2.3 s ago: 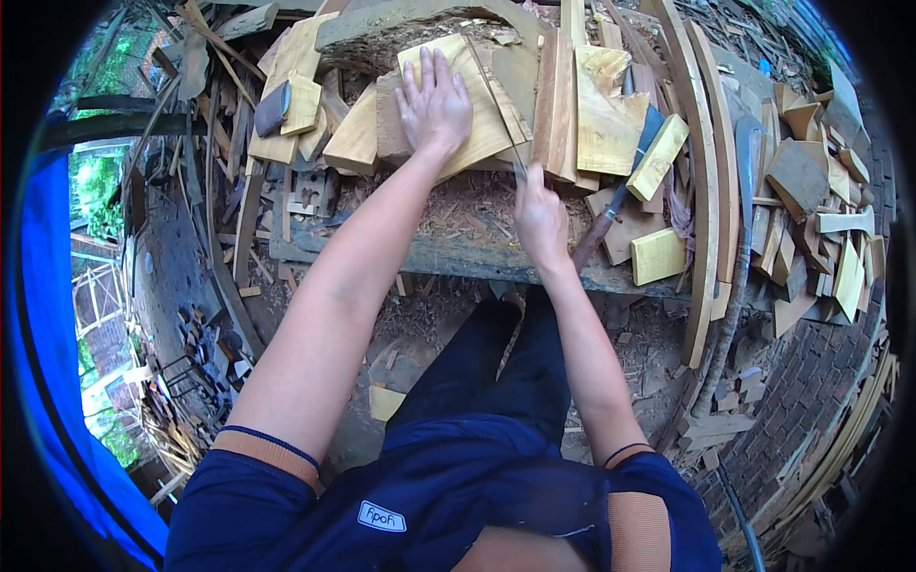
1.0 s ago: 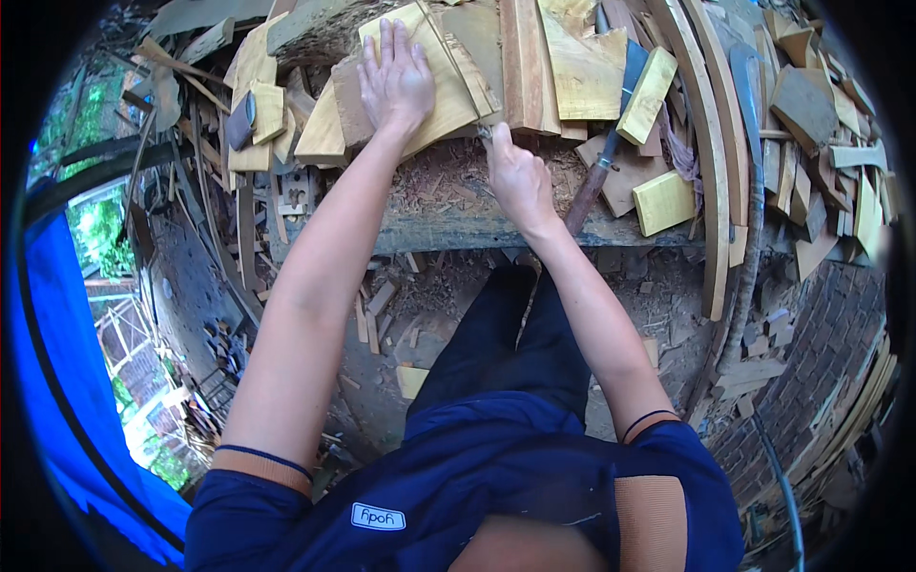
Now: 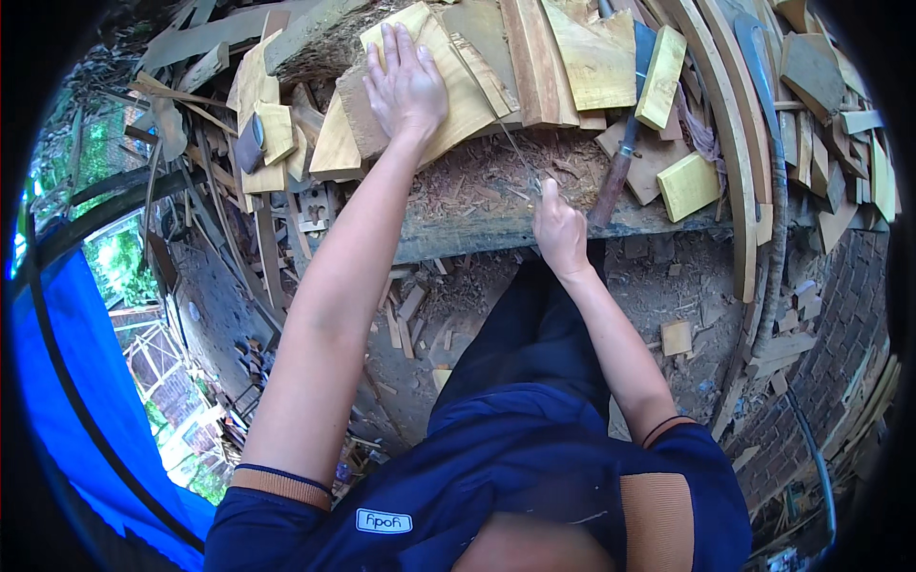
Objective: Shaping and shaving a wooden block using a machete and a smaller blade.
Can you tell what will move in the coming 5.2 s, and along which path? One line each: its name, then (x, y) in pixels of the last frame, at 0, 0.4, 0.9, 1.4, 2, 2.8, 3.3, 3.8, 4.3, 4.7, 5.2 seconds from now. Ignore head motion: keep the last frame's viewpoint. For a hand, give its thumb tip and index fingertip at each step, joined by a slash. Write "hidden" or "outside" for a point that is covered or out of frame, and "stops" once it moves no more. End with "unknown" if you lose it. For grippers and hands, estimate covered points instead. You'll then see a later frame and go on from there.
thin hand saw: (517, 149) (521, 127) (510, 122) (508, 133) (499, 110) (492, 97) (487, 89) (513, 127) (522, 132) (515, 123) (518, 125)
flat yellow wooden block: (435, 79) (420, 78) (412, 77) (416, 85) (420, 83) stops
left hand: (426, 47)/(398, 23) (407, 42)/(373, 27) stops
right hand: (540, 191)/(543, 177) (550, 164)/(554, 158) (549, 167)/(548, 154) (537, 167)/(542, 163) (528, 149)/(530, 138) (526, 140)/(531, 134) (525, 133)/(530, 131) (537, 163)/(544, 157) (549, 169)/(554, 164) (542, 162)/(552, 158) (541, 162)/(551, 161)

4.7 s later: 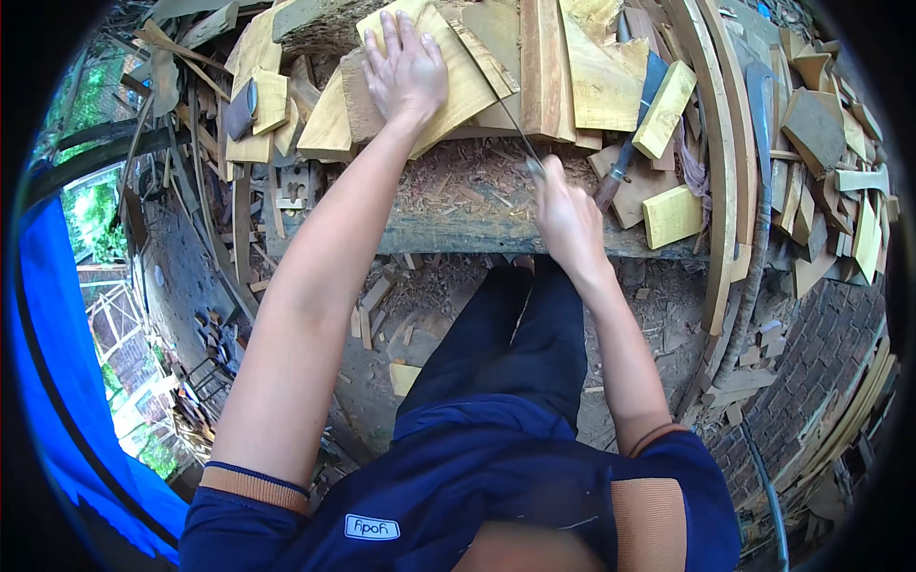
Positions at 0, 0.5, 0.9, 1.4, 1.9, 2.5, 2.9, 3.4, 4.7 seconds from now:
thin hand saw: (518, 130) (519, 133) (518, 142) (500, 116) (507, 117) (503, 93) (505, 87) (502, 85) (502, 66)
flat yellow wooden block: (434, 74) (434, 74) (440, 70) (448, 65) (449, 63) stops
right hand: (537, 173)/(547, 171) (537, 174)/(546, 174) (534, 184)/(547, 184) (515, 164)/(526, 162) (519, 161)/(529, 163) (516, 142)/(530, 141) (520, 141)/(534, 127) (518, 131)/(532, 127) (517, 114)/(530, 116)

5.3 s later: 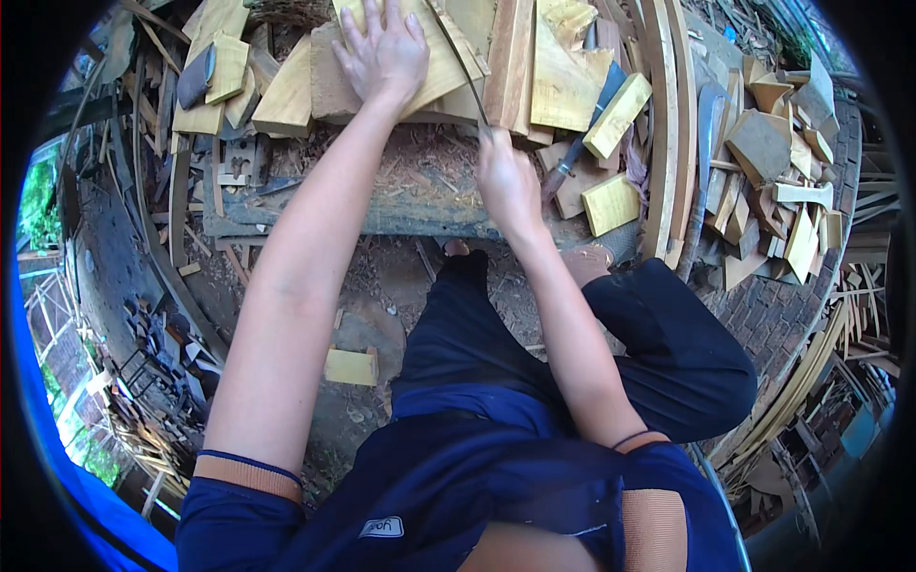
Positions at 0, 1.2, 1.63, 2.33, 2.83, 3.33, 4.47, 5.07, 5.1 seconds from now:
thin hand saw: (472, 92) (473, 63) (472, 66) (475, 74) (470, 53) (468, 57) (457, 76) (452, 47) (456, 58)
flat yellow wooden block: (409, 51) hidden hidden hidden (421, 40) (421, 41) (397, 31) stops
right hand: (487, 137)/(494, 145) (483, 116)/(492, 118) (486, 116)/(497, 120) (490, 127)/(498, 129) (482, 104)/(492, 107) (480, 104)/(490, 107) (470, 138)/(478, 141) (468, 109)/(478, 115) (469, 118)/(478, 123)

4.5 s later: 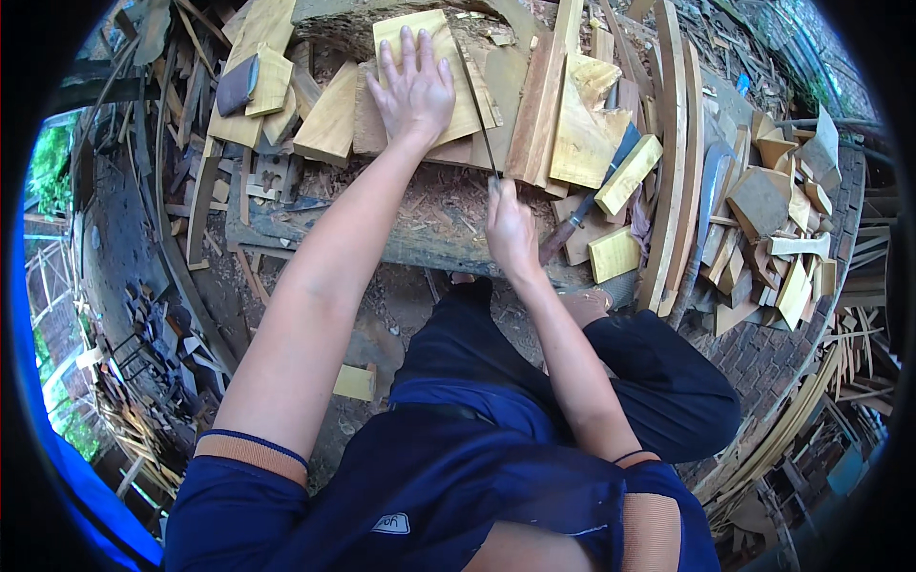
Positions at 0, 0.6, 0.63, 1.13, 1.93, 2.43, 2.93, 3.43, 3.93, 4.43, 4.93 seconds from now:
thin hand saw: (484, 129) (482, 101) (485, 111) (490, 139) (495, 146) (494, 134) (494, 119) (493, 104) (497, 118) (496, 117) (499, 103)
flat yellow wooden block: (434, 79) (439, 80) (438, 78) (439, 81) (442, 86) (444, 86) (446, 86) (448, 86) stops
right hand: (490, 188)/(497, 190) (491, 162)/(499, 167) (492, 170)/(499, 175) (495, 189)/(505, 195) (499, 199)/(505, 199) (499, 189)/(506, 192) (498, 172)/(503, 173) (499, 158)/(505, 165) (499, 169)/(505, 176) (492, 160)/(494, 171) (500, 147)/(508, 156)

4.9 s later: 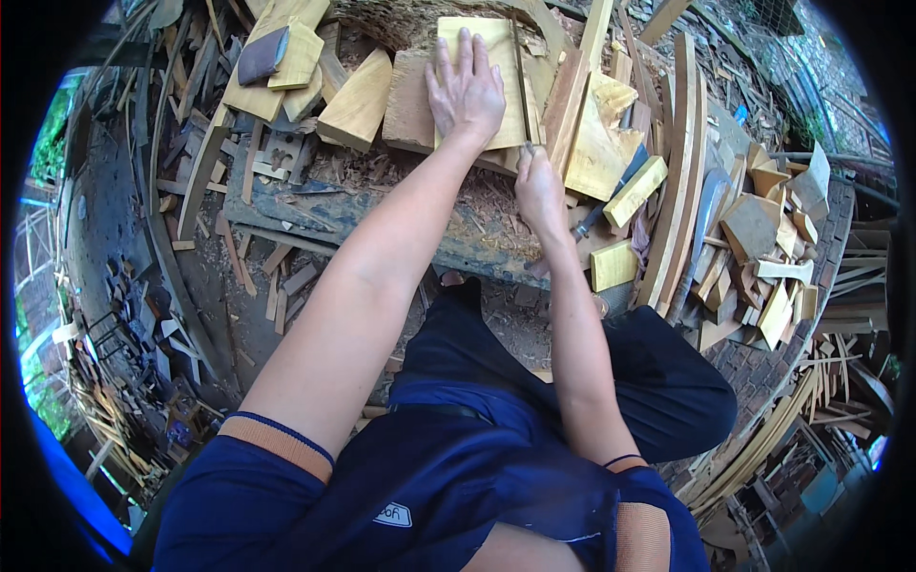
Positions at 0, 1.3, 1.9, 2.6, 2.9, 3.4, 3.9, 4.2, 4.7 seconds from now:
thin hand saw: (525, 109) (524, 149) (527, 111) (522, 172) (526, 139) (524, 169) (525, 171) (528, 117) (527, 123)
right hand: (523, 150)/(526, 160) (519, 199)/(527, 200) (523, 166)/(529, 169) (520, 218)/(526, 223) (522, 193)/(527, 196) (524, 217)/(530, 217) (522, 217)/(526, 218) (523, 177)/(529, 179) (523, 179)/(527, 182)

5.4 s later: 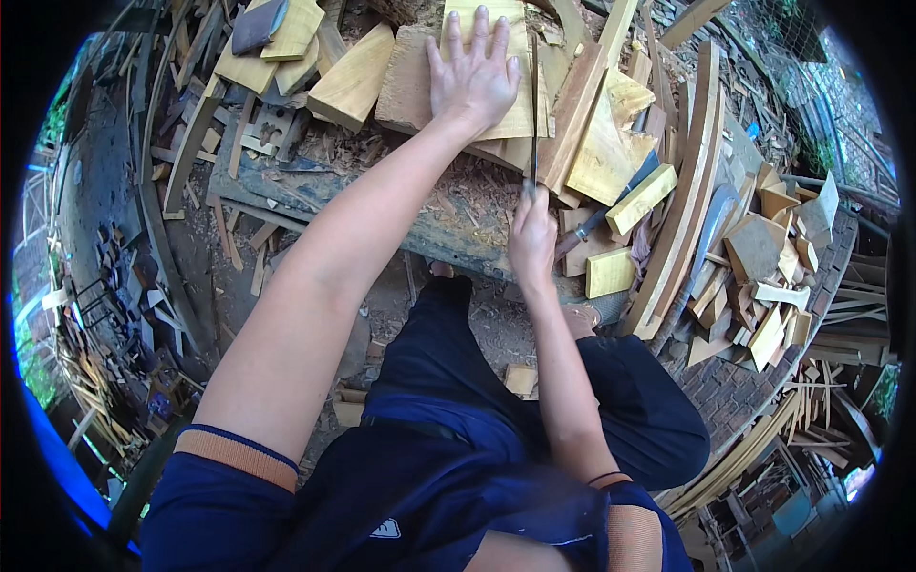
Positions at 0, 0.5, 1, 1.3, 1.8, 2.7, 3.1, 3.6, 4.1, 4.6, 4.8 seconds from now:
thin hand saw: (534, 140) (539, 119) (543, 108) (530, 168) (532, 157) (531, 161) (537, 129) (530, 143) (527, 149) (528, 173) (538, 104)
right hand: (528, 192)/(529, 195) (528, 182)/(532, 186) (529, 171)/(533, 176) (520, 217)/(525, 218) (524, 206)/(530, 210) (523, 209)/(528, 210) (524, 188)/(530, 194) (523, 201)/(527, 204) (518, 202)/(525, 204) (519, 218)/(523, 219) (525, 168)/(531, 171)

